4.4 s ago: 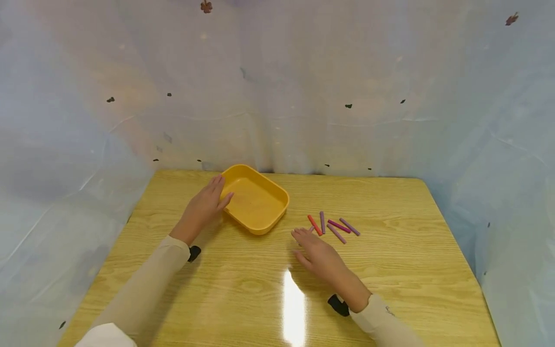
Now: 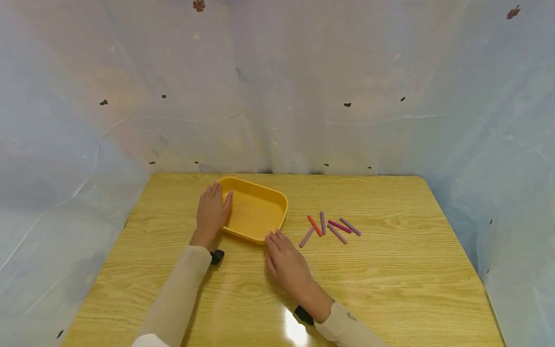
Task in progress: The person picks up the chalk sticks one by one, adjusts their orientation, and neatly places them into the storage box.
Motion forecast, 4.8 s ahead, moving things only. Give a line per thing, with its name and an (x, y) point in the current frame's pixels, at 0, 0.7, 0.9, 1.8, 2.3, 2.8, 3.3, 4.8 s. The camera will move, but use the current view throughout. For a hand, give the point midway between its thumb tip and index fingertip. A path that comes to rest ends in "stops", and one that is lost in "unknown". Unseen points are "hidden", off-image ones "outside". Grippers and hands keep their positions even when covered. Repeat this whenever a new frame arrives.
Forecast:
yellow plastic storage box: (248, 209) (248, 213) (247, 215) (247, 220) (247, 223) (248, 227) (249, 230) (250, 237)
left hand: (222, 189) (220, 195) (219, 197) (219, 205) unknown

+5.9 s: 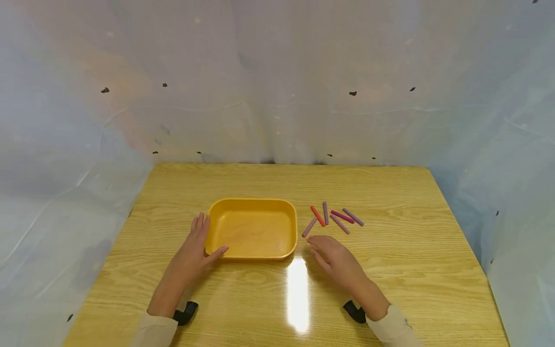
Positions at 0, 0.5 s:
right hand: (306, 248) (315, 240)

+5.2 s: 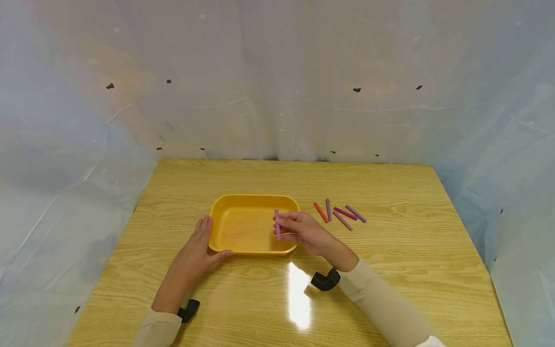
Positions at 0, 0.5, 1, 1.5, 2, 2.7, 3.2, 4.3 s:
pinkish-purple chalk stick: (277, 225) (258, 222) (246, 215) (237, 207) (232, 207) (230, 211) (231, 216) (232, 223)
right hand: (273, 221) (254, 219) (241, 211) (232, 205) (227, 205) (224, 209) (226, 215) (226, 221)

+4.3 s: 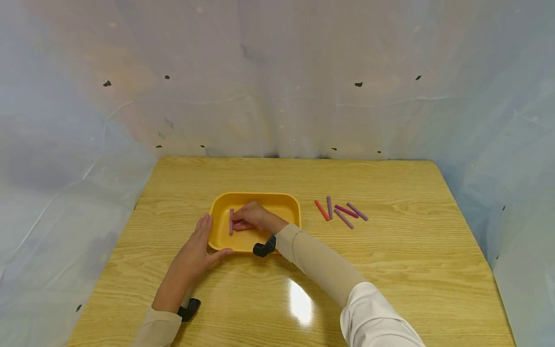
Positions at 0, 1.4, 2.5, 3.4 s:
right hand: (226, 219) (225, 220) (224, 218) (237, 212)

